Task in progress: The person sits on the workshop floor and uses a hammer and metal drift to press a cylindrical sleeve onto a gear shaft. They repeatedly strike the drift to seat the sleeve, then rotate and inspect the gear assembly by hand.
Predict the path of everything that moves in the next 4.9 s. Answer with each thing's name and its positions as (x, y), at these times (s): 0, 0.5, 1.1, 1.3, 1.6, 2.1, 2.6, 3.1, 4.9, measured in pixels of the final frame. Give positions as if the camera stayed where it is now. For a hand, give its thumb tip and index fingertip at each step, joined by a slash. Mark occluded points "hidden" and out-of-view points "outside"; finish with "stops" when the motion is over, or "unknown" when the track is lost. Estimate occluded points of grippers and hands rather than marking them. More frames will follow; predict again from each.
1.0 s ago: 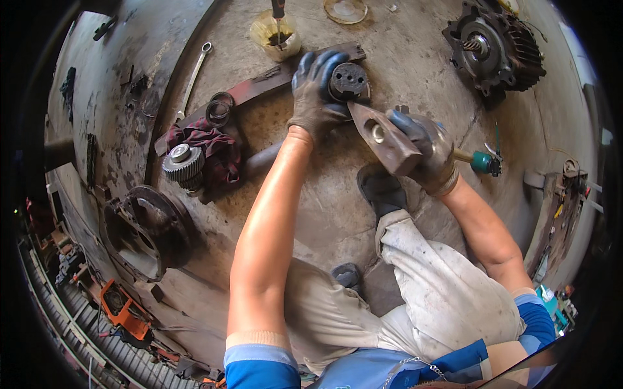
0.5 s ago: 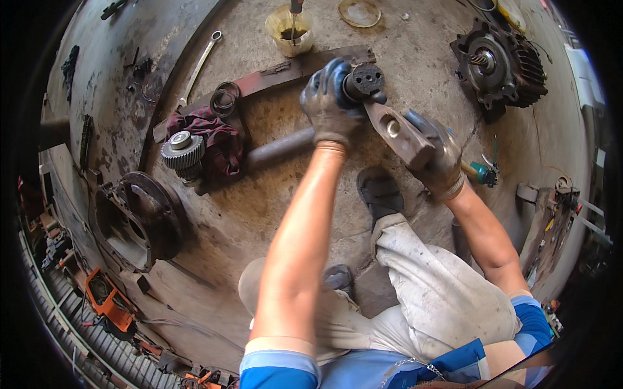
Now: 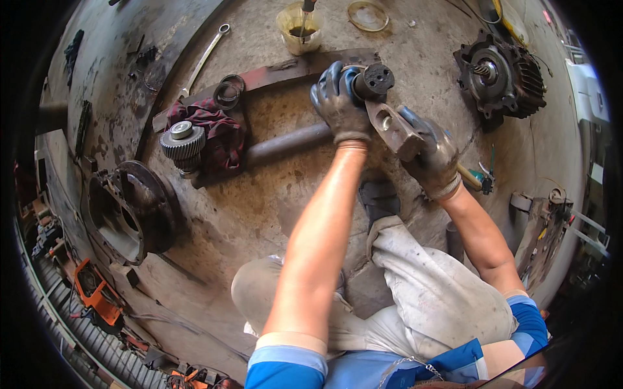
steel hammer head without handle: (394, 130) (393, 126) (415, 104) (382, 87) (372, 82) (365, 31) (364, 41) (372, 36) (395, 66)
gear shaft with bearing and sleeve: (362, 84) (364, 82) (367, 85) (365, 85) (367, 86) (368, 87) (368, 88) (367, 89) (318, 100)
left hand: (369, 87)/(353, 71) (372, 88)/(359, 67) (391, 103)/(332, 71) (398, 100)/(331, 72) (396, 95)/(331, 72) (399, 92)/(325, 79) (396, 100)/(331, 79) (394, 96)/(330, 80) (346, 107)/(326, 82)
right hand: (398, 145)/(405, 109) (397, 145)/(403, 109) (402, 124)/(407, 98) (386, 115)/(382, 93) (376, 111)/(377, 91) (383, 52)/(375, 33) (385, 57)/(380, 41) (388, 55)/(379, 39) (393, 100)/(397, 74)

